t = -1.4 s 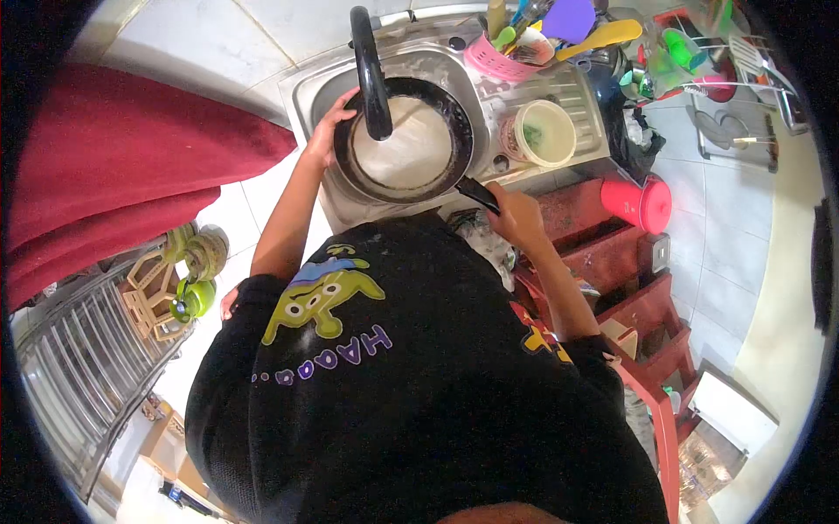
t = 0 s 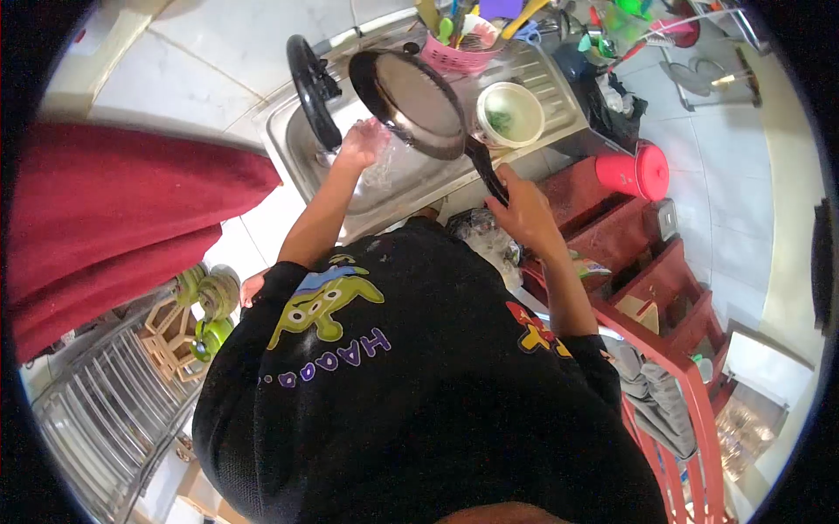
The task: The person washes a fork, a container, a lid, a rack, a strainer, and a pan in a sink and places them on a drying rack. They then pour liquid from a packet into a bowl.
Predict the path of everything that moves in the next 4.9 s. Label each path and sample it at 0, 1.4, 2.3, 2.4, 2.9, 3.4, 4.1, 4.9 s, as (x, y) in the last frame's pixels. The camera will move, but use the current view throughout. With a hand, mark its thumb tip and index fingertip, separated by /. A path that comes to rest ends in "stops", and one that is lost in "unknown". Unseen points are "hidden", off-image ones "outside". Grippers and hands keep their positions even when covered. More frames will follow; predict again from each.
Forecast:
black frying pan: (409, 103) (679, 317) (652, 335) (652, 335) (659, 330) (654, 322) stops
small clear plastic container: hidden (394, 143) (397, 143) (396, 145) (392, 149) (385, 141) (346, 162) (373, 119)
left hand: (358, 118)/(367, 123) (378, 155)/(379, 142) (383, 157)/(381, 147) (381, 158)/(380, 149) (379, 159)/(378, 151) (375, 153)/(368, 140) (356, 169)/(343, 148) (348, 148)/(334, 138)
right hand: (491, 196)/(498, 177) (659, 299)/(665, 321) (641, 309)/(646, 326) (641, 308)/(648, 329) (646, 301)/(644, 327) (653, 298)/(660, 321) (360, 153)/(357, 145) (394, 127)/(394, 112)

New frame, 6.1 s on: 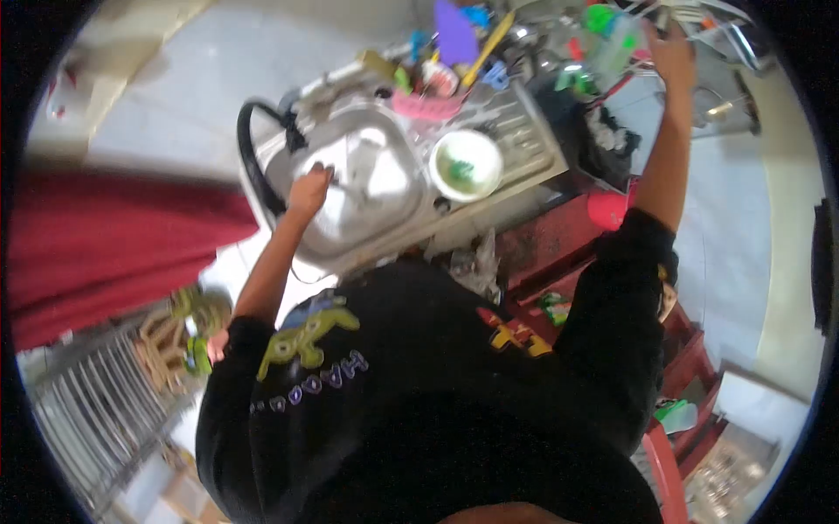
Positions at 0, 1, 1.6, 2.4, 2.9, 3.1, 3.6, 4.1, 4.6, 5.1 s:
metal fork: (343, 187) (285, 224) (284, 234) (278, 244) (279, 249) (278, 245) (313, 217) (339, 204) (341, 201) (330, 203)
round white lid: hidden hidden hidden hidden hidden (321, 208) (349, 192) (647, 68) (685, 44) (367, 194)
left hand: (329, 179)/(328, 177) (276, 223)/(275, 220) (267, 227)/(267, 224) (263, 239)/(262, 236) (263, 242)/(263, 240) (265, 236)/(265, 233) (311, 196)/(312, 191) (327, 173)/(326, 169) (324, 179)/(321, 172) (310, 188)/(309, 182)
right hand: (638, 22)/(654, 20) (332, 184)/(342, 170) (334, 181)/(351, 169) (314, 191)/(321, 174) (319, 197)/(328, 185) (315, 202)/(318, 191) (353, 190)/(346, 180) (663, 71)/(662, 64) (700, 52)/(698, 45) (363, 188)/(359, 179)

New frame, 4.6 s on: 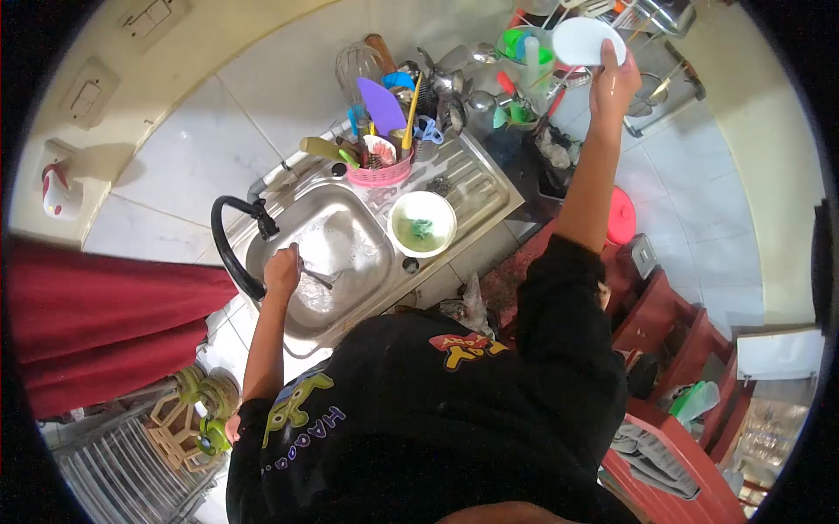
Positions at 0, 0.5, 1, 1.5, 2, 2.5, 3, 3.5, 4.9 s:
metal fork: (316, 276) (307, 279) (277, 307) (272, 308) (283, 296) (299, 273) hidden hidden (312, 276)
round white lid: (587, 42) (337, 267) (301, 270) (273, 273) (315, 280) (325, 280) (322, 269) (297, 286) (335, 255)
thin wooden skewer: hidden hidden hidden (247, 272) (369, 271) (304, 273) (244, 275) hidden hidden
left hand: (297, 258)/(294, 252) (287, 269)/(285, 263) (259, 299)/(258, 295) (256, 301)/(255, 296) (268, 289)/(268, 288) (289, 270)/(288, 268) (227, 282)/(229, 280) (275, 275)/(275, 273) (299, 265)/(299, 265)
right hand: (603, 44)/(601, 37) (332, 262)/(327, 255) (271, 279)/(280, 278) (277, 278)/(272, 269) (323, 285)/(317, 276) (325, 280)/(325, 272) (322, 262)/(319, 256) (290, 275)/(286, 271) (335, 247)/(335, 232)

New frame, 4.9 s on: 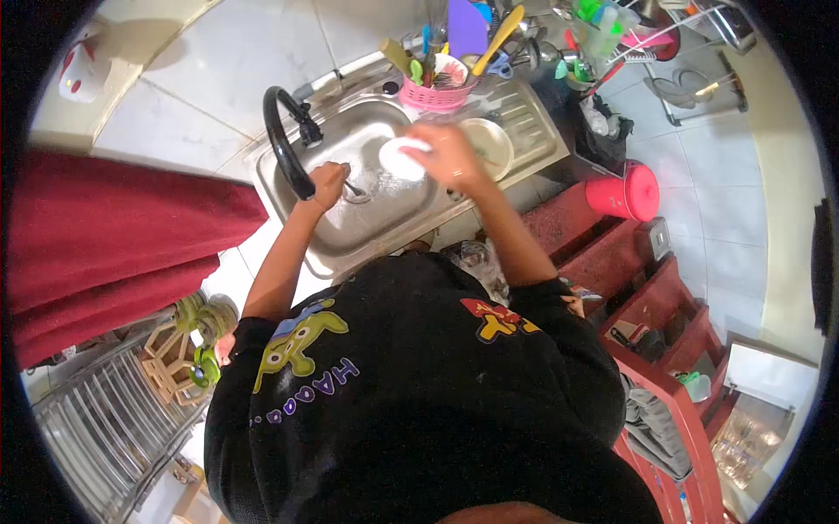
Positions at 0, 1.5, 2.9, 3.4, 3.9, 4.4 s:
metal fork: (354, 189) (366, 173) (451, 44) (447, 60) (445, 61) (451, 66)
left hand: (342, 175)/(341, 175) (354, 160)/(352, 160) (438, 50)/(439, 41) (441, 48)/(437, 39) (430, 54)/(427, 44) (440, 76)/(445, 63)
right hand: (406, 150)/(406, 135) outside (580, 128)/(585, 116) (596, 147)/(597, 139) (574, 141)/(575, 136) (565, 145)/(565, 139)

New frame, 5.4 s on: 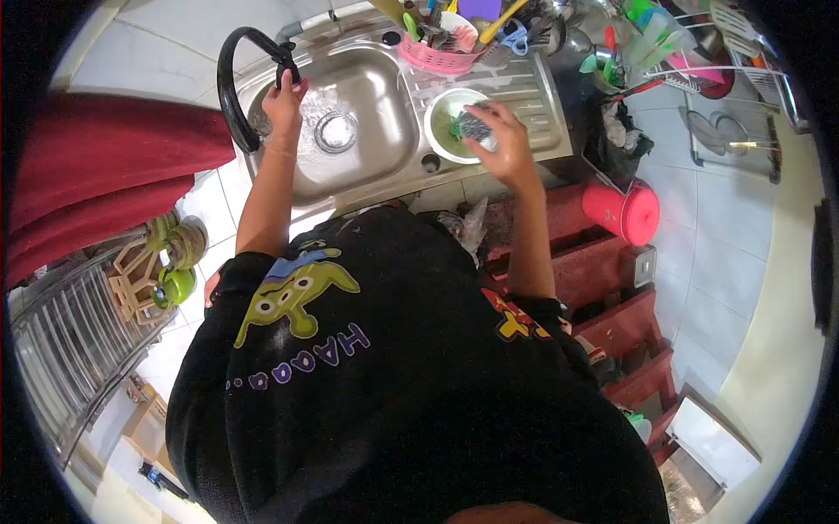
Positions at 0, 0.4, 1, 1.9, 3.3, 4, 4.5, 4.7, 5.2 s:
steel wool scourer: (476, 123) (448, 130) (361, 154) (308, 153) (308, 153) (308, 153) hidden hidden hidden
white plastic tub with a green sponge: (460, 126) (464, 126) (369, 141) (311, 152) stops
green dish soap pouch: (552, 299) (552, 299) (552, 299) (552, 299) (523, 260) (524, 249) (486, 201) (365, 189) (283, 188)
left hand: (286, 74)/(295, 77) (301, 73)/(275, 86) (309, 67)/(294, 66) (290, 79)/(312, 61) (286, 63)/(312, 70) (295, 70)/(301, 73) (308, 93)/(297, 89) (309, 161)/(326, 126) (317, 213)/(346, 210)
right hand: (479, 136)/(480, 107) (494, 139)/(515, 123) (402, 153)/(404, 136) (439, 153)/(437, 159) (543, 278)/(539, 275) (571, 259)/(563, 258) (547, 238)/(543, 244) (471, 218)/(474, 219) (331, 85)/(334, 92)

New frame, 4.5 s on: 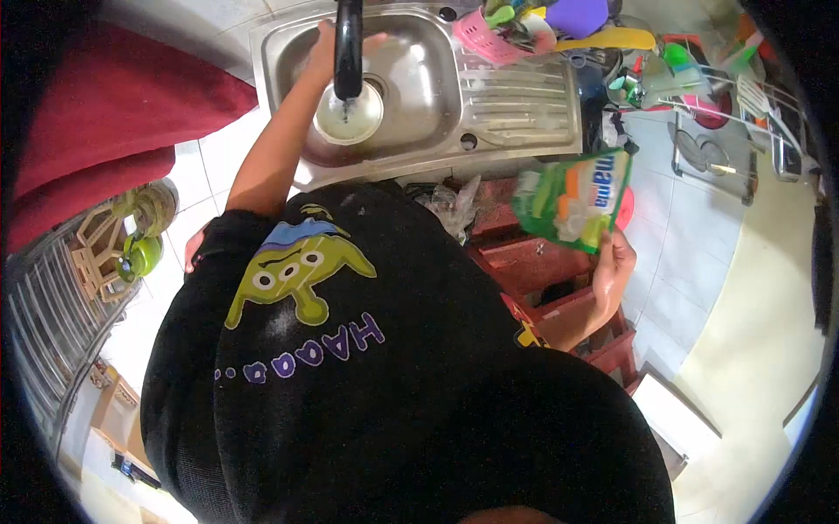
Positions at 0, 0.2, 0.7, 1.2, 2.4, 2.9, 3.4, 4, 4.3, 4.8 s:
green dish soap pouch: (574, 199) (488, 169) (368, 150) (332, 148) (314, 147) (324, 145) (333, 154) (326, 154) (329, 157) (341, 157)
left hand: (372, 49)/(354, 42) (387, 123)/(397, 89) (385, 180)/(411, 180) (353, 165)/(381, 170) (346, 161)/(373, 159) (352, 160)/(373, 150) (365, 168)/(384, 152) (364, 165)/(385, 150) (367, 168)/(389, 151) (386, 173)/(400, 153)
right hand: (602, 233)/(597, 236) (563, 211)/(563, 211) (437, 52)/(433, 59) (414, 36)/(419, 39) (406, 35)/(411, 41) (418, 60)/(410, 60) (401, 126)/(403, 108) (398, 126)/(397, 109) (408, 127)/(402, 111) (408, 128)/(401, 114)

